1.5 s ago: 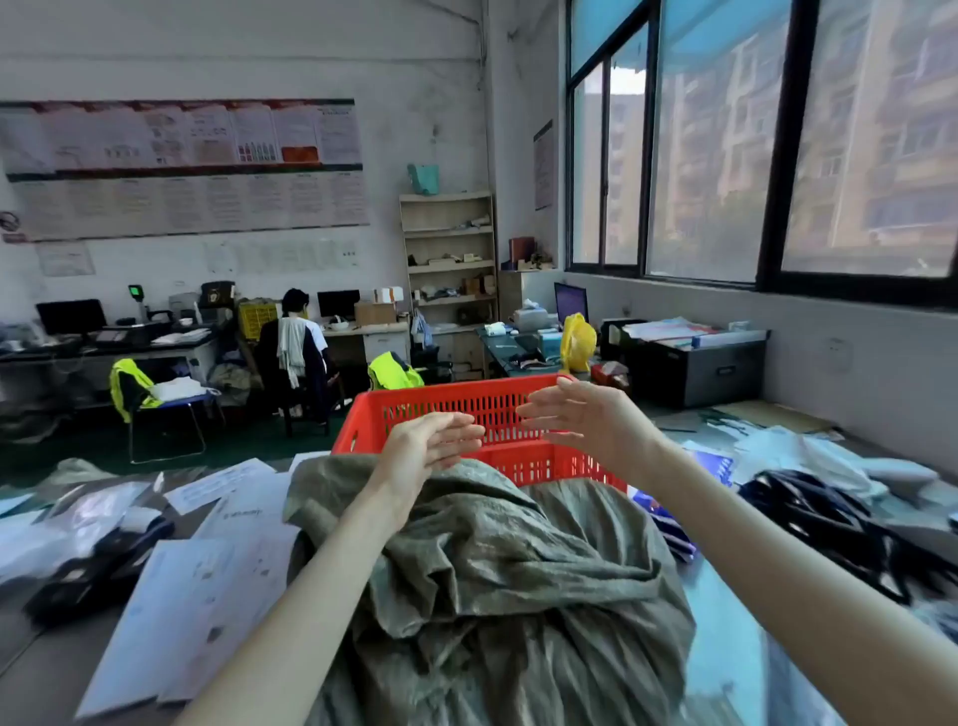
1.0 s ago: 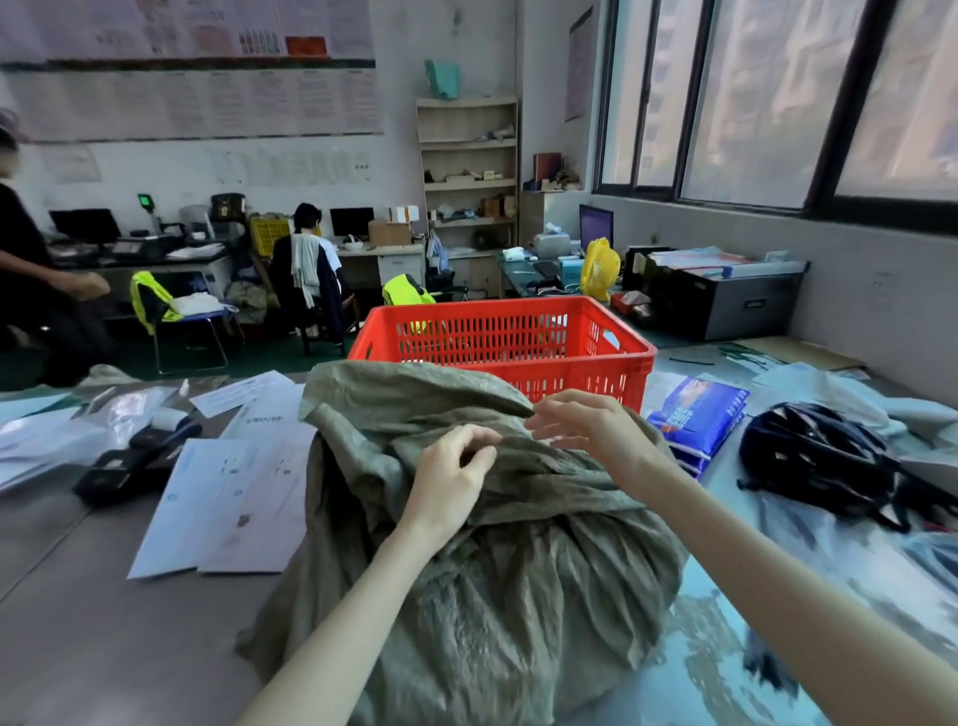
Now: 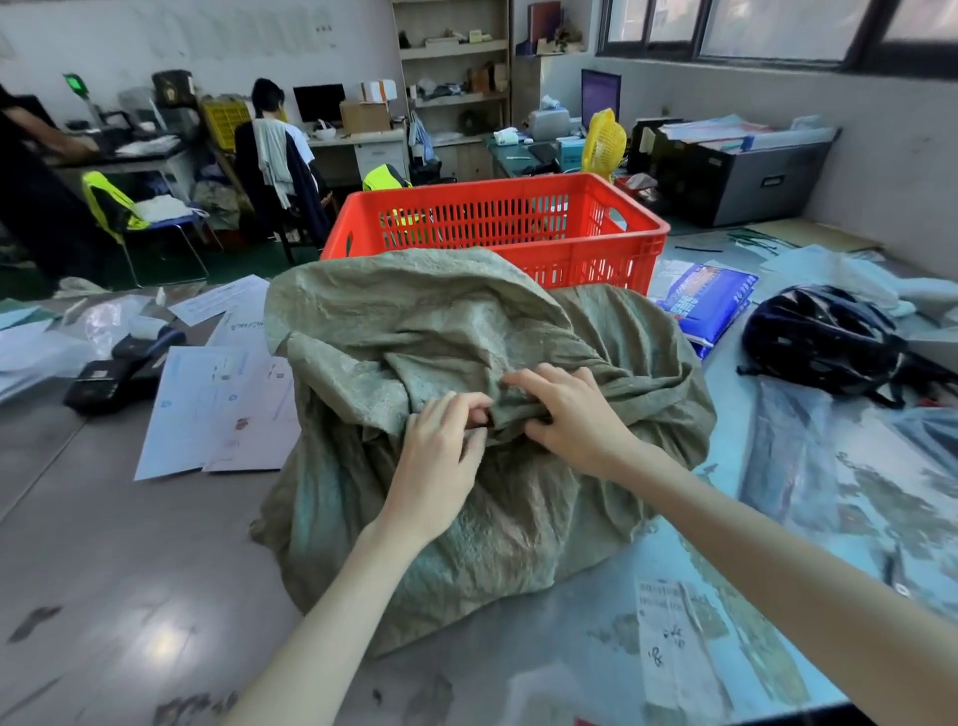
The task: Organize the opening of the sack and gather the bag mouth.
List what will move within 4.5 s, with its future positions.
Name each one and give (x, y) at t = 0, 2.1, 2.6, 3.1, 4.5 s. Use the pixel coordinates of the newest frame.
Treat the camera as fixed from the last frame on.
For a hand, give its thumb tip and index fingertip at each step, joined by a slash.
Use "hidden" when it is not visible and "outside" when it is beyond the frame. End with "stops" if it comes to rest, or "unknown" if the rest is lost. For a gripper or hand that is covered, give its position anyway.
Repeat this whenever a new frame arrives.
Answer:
olive green woven sack: (482, 434) (527, 501) (536, 495) (544, 513) (539, 502)
right hand: (529, 419)/(503, 371) (530, 463)/(523, 420) (673, 551)/(663, 534) (584, 576)/(559, 473) (591, 661)/(572, 592)

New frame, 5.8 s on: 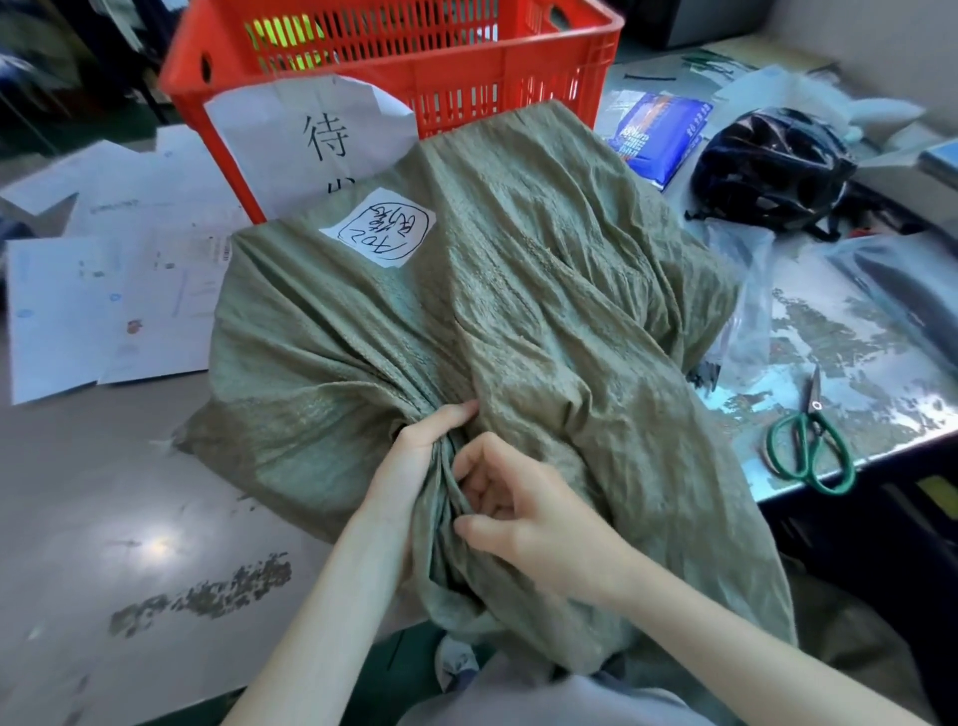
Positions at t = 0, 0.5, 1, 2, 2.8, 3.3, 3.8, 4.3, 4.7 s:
left hand: (485, 406)/(498, 428) (490, 422)/(490, 426) (456, 382)/(478, 429) unknown
right hand: (459, 521)/(456, 486) (540, 404)/(550, 359) (489, 487)/(470, 482) (488, 484)/(492, 470) (528, 412)/(535, 354) (481, 457)/(464, 430) (583, 381)/(581, 369) (525, 423)/(523, 396) (523, 441)/(490, 387)

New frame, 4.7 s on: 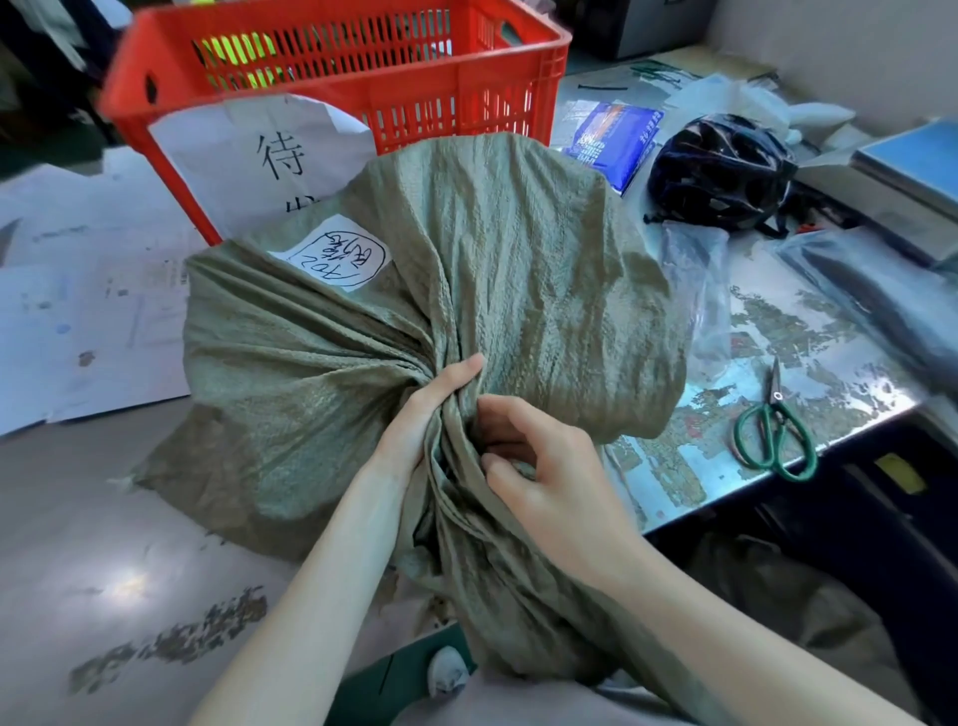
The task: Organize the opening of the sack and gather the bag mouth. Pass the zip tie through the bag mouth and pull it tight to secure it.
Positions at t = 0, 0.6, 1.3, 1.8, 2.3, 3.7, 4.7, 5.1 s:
left hand: (486, 361)/(516, 435) (485, 370)/(518, 382) (491, 377)/(529, 412) unknown
right hand: (496, 454)/(460, 401) (564, 424)/(545, 410) (514, 469)/(510, 399) (478, 498)/(457, 416) (520, 496)/(486, 437) (667, 382)/(669, 372) (692, 388)/(674, 365) (702, 388)/(683, 376)

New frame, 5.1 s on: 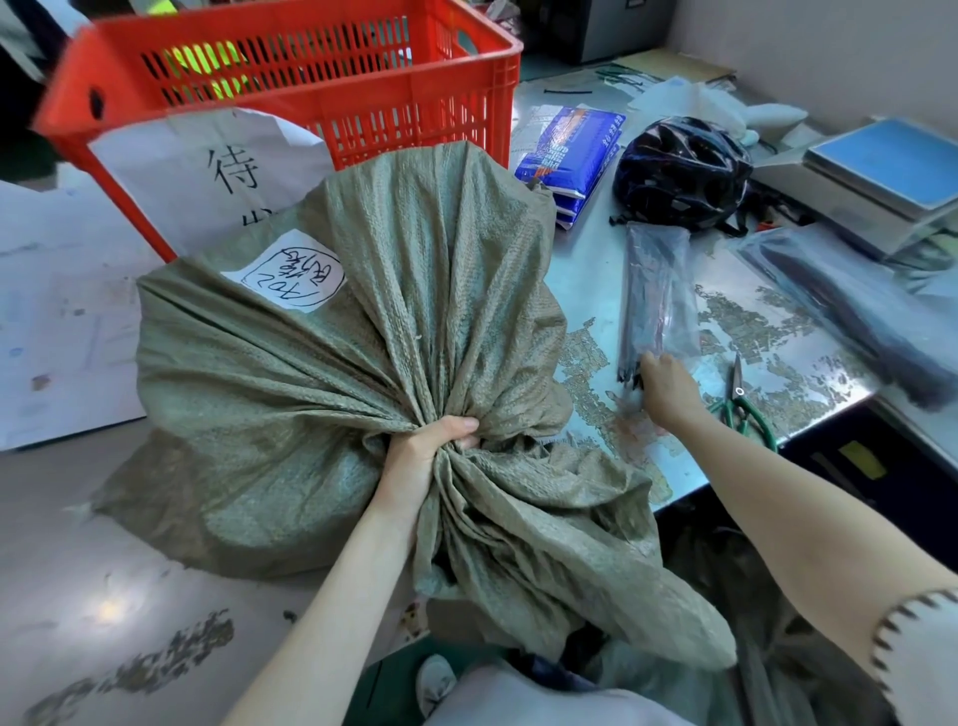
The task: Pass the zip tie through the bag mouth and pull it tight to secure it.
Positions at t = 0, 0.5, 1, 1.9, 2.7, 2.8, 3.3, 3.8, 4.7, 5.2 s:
black zip tie: hidden hidden (616, 382) (624, 357) (636, 411) (614, 411) (596, 398) (584, 406) (535, 395) (511, 382)
left hand: (477, 428)/(459, 448) (479, 430)/(463, 438) (475, 428)/(459, 447) (476, 427)/(470, 432) (478, 407)/(479, 415) (474, 401)/(480, 413) (458, 386)/(480, 407) (452, 389)/(457, 400) (399, 393)/(411, 389) (415, 429)/(414, 395)
right hand: (667, 386)/(648, 375) (664, 381)/(653, 376) (610, 419)/(596, 415) (608, 406)/(601, 400) (535, 415)/(541, 419) (531, 408)/(535, 410) (525, 394)/(534, 398) (492, 417)/(491, 420) (511, 407)/(508, 411) (521, 390)/(514, 411)

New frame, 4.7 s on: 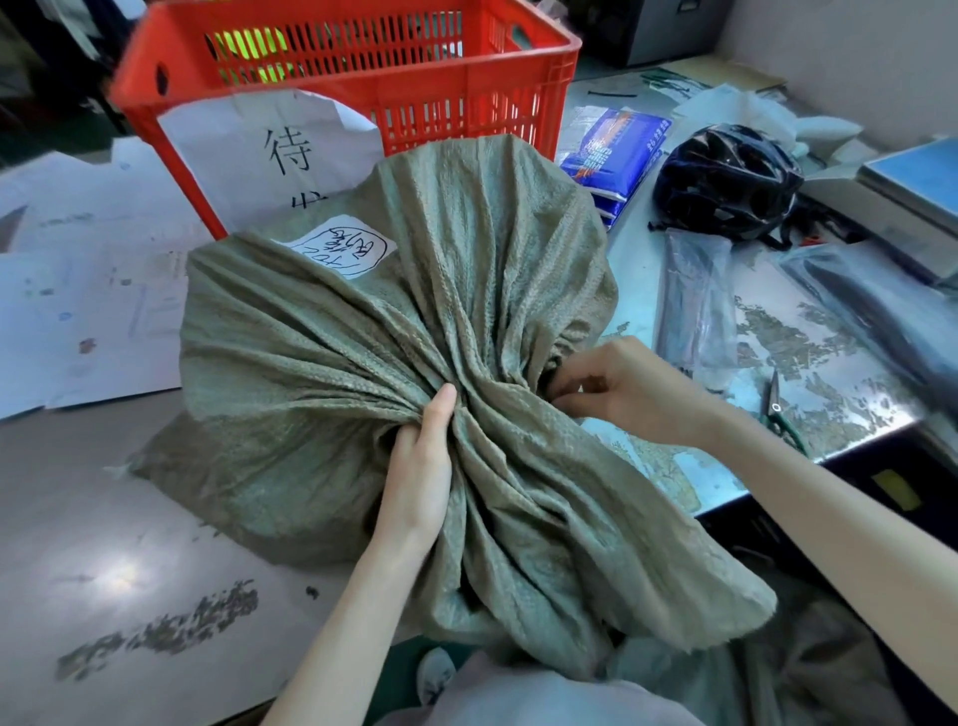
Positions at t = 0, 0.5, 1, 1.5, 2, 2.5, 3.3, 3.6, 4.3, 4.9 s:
olive green woven sack: (434, 382) (435, 373) (428, 369) (432, 377) (432, 377) (432, 377) (441, 368) (442, 355) (427, 347) (423, 347)
black zip tie: (576, 392) (553, 378) (541, 381) (546, 383) (460, 414) (468, 415) (492, 338) (519, 297) (465, 286) (474, 284)
left hand: (443, 379)/(451, 377) (458, 416)/(460, 382) (372, 468)/(399, 431) (331, 467)/(349, 455) (321, 459)/(327, 434) (378, 455)/(385, 426) (394, 312)/(406, 313) (436, 281)/(447, 283) (424, 270)/(441, 313) (428, 256)/(446, 303)
right hand: (551, 403)/(548, 407) (560, 387)/(555, 407) (540, 391)/(558, 398) (552, 388)/(576, 394) (587, 379)/(582, 374) (576, 373)/(584, 365) (568, 280)/(574, 283) (548, 230)/(554, 241) (468, 260)/(459, 249) (508, 208)/(477, 214)

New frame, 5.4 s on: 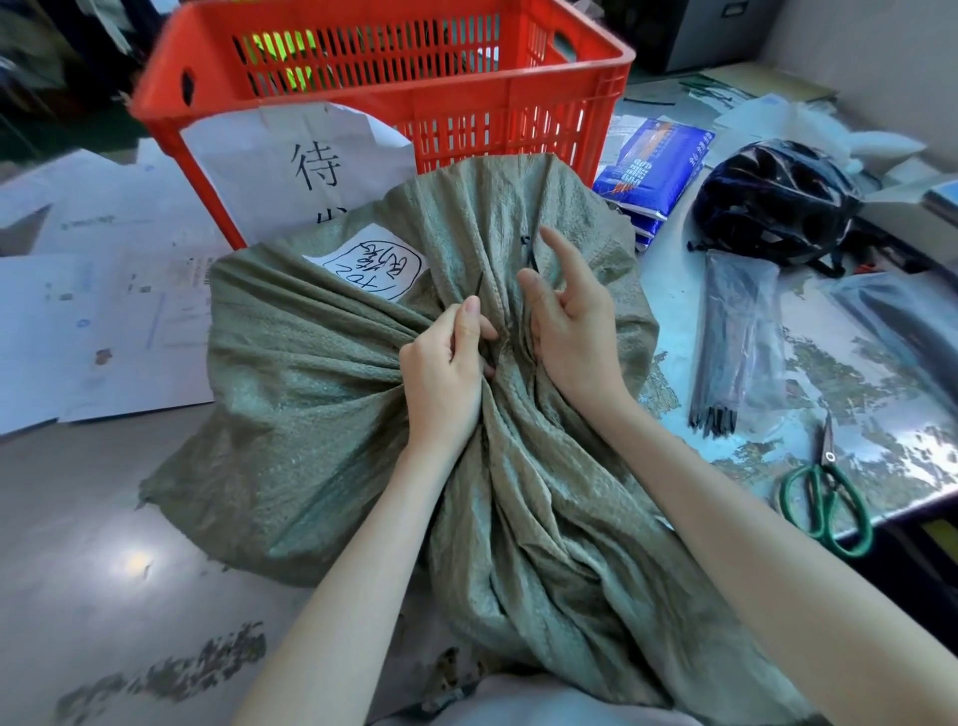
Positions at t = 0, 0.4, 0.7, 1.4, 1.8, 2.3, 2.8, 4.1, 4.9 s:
olive green woven sack: (457, 397) (458, 398) (456, 399) (457, 398) (458, 398) (456, 399) (454, 402) (466, 416) (475, 426)
black zip tie: (512, 329) (511, 330) (513, 329) (510, 317) (510, 317) (509, 315) (507, 320) (538, 331) (586, 284)
left hand: (463, 301)/(489, 338) (465, 299)/(488, 341) (464, 299)/(488, 340) (471, 297)/(489, 343) (471, 298)/(488, 344) (478, 300)/(488, 346) (472, 300)/(485, 350) (512, 297)/(518, 312) (513, 363)/(503, 370)
right hand: (529, 267)/(542, 226) (539, 269)/(523, 251) (539, 268)/(517, 261) (532, 273)/(523, 290) (531, 280)/(521, 293) (531, 277)/(520, 291) (529, 280)/(517, 299) (521, 289)/(525, 285) (675, 176)/(715, 187)

